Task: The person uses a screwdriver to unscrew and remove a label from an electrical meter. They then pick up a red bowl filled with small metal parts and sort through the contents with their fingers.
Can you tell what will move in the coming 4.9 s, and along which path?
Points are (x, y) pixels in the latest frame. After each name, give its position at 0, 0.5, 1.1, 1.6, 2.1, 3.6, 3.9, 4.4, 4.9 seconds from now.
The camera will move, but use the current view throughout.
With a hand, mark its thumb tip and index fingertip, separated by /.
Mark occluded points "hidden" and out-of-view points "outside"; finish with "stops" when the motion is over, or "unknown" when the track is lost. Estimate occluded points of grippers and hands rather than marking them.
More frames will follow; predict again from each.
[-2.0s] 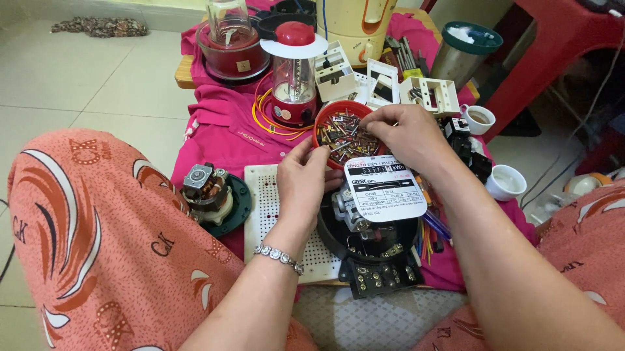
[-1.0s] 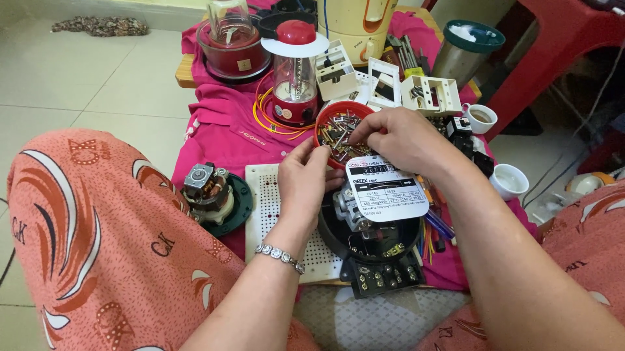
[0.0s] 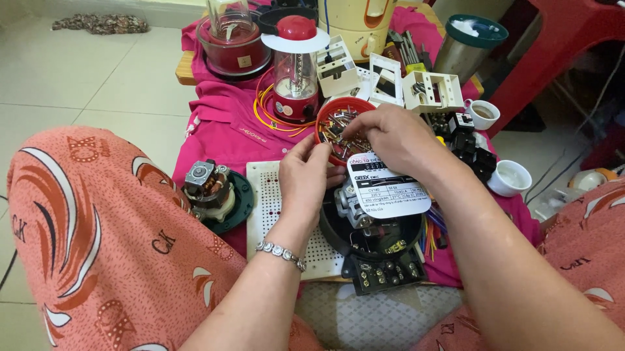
right hand: (371, 130)/(345, 136) (376, 130)/(348, 140) (386, 123)/(355, 125) (382, 126)/(355, 126) (384, 125)/(365, 113) (396, 123)/(375, 116) (406, 125)/(377, 131) (409, 136)/(375, 148) (399, 136)/(371, 138)

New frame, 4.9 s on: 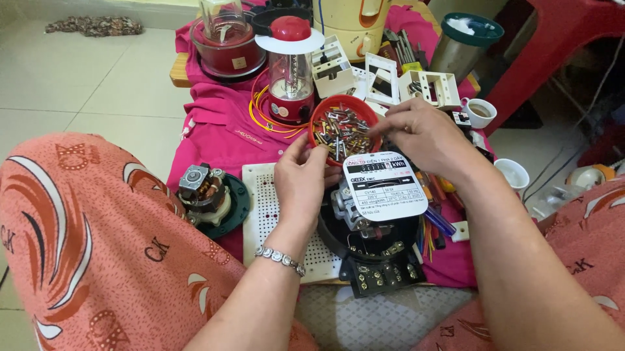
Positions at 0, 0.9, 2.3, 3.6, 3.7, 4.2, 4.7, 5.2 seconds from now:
red bowl of small metal parts: (345, 130) (323, 133) (330, 133) (344, 135) stops
left hand: (322, 149)/(307, 135) (312, 153)/(293, 144) (316, 149)/(297, 138) (330, 151)/(308, 132) stops
right hand: (396, 136)/(368, 138) (380, 142)/(374, 133) (368, 134)/(356, 130) (375, 130)/(346, 130) (371, 137)/(343, 136) (369, 152)/(329, 151) (381, 138)/(351, 147) (374, 139)/(342, 138)

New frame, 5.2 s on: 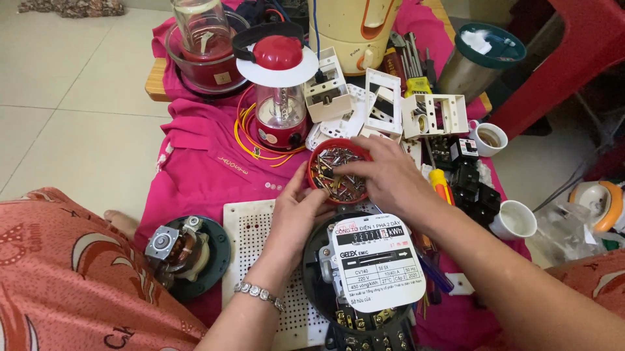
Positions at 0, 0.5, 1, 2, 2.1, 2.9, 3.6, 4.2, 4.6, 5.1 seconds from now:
right hand: (375, 177)/(340, 173) (370, 177)/(340, 173) (341, 183)/(339, 177) (357, 167)/(353, 161) (357, 183)/(352, 167) (354, 191)/(350, 189) (338, 194)/(337, 189) (349, 187)/(342, 183) (383, 164)/(371, 165) (377, 170)/(362, 167)

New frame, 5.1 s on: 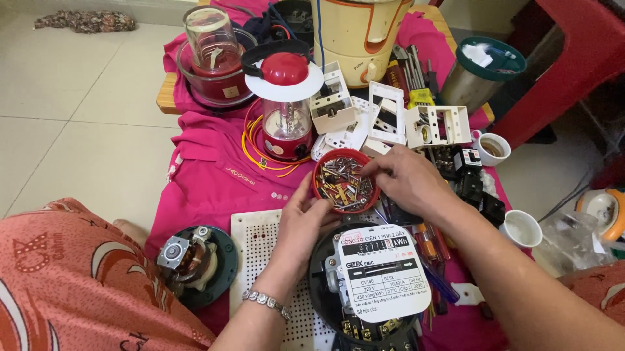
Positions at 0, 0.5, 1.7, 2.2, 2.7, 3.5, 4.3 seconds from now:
right hand: (381, 178)/(366, 176) (380, 174)/(362, 166) (363, 175)/(367, 174) (384, 145)/(373, 145) (378, 160)/(365, 150) (371, 177)/(361, 169) (375, 151)/(364, 148)

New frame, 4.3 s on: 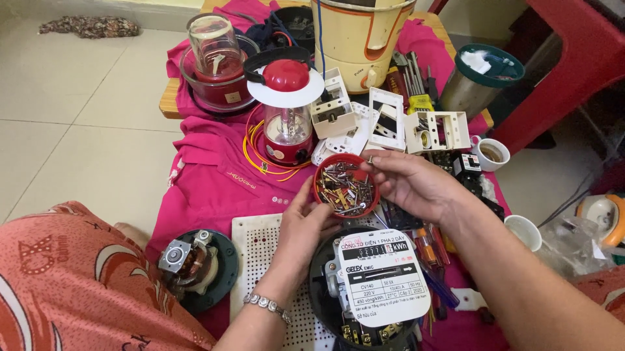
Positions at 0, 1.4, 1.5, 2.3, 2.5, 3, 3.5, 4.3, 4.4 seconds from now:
right hand: (376, 158)/(365, 155) (368, 183)/(347, 176) (368, 183)/(347, 177) (385, 177)/(366, 182) (386, 181)/(370, 194) (391, 178)/(375, 185) (388, 177)/(369, 181) (389, 180)/(377, 184) (386, 182)/(375, 184)

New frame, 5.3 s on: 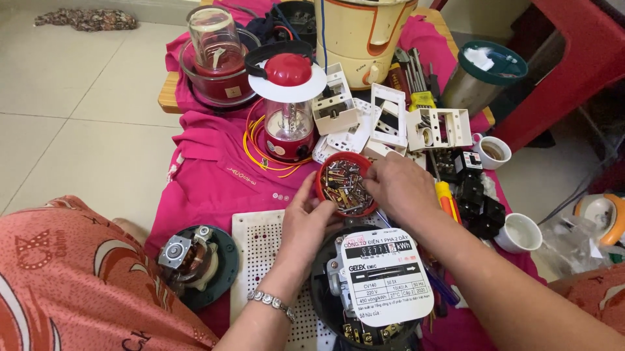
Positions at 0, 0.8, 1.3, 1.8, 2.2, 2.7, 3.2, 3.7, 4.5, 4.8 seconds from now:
left hand: (334, 206)/(312, 171) (334, 206)/(313, 173) (334, 206)/(312, 171) (335, 207)/(314, 172) (334, 207)/(312, 174) (333, 207)/(311, 174) (333, 208)/(311, 175) (333, 207)/(311, 174) (324, 197)/(311, 182) (329, 197)/(314, 181)
right hand: (370, 183)/(372, 183) (357, 182)/(358, 177) (373, 169)/(375, 169) (393, 180)/(370, 183) (394, 183)/(374, 195) (394, 186)/(374, 199) (395, 187)/(371, 200) (390, 192)/(367, 203) (378, 187)/(372, 173) (383, 190)/(374, 178)

